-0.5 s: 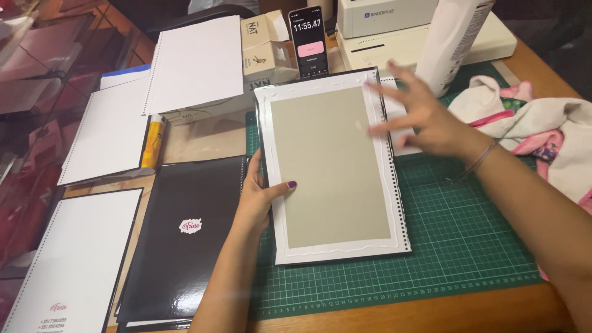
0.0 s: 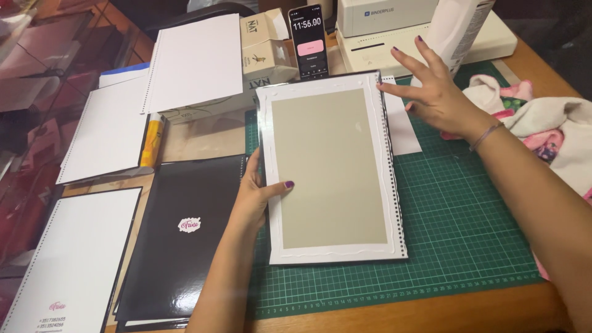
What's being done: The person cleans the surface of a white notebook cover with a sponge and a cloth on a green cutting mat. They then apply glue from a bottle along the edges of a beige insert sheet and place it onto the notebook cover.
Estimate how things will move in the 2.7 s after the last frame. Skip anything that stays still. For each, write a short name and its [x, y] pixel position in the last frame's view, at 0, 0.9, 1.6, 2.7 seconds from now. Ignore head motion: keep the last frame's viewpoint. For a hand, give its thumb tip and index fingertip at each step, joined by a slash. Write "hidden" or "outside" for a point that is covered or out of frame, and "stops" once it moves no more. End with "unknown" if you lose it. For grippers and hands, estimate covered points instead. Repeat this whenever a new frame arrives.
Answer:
notebook cover with beige panel and white border: [330, 169] [330, 171] [328, 169] [316, 159]
left hand: [291, 185]/[269, 144] [291, 187]/[271, 145] [289, 185]/[268, 144] [281, 179]/[256, 141]
right hand: [408, 107]/[381, 89] [422, 164]/[389, 142] [430, 198]/[393, 179] [432, 224]/[393, 207]

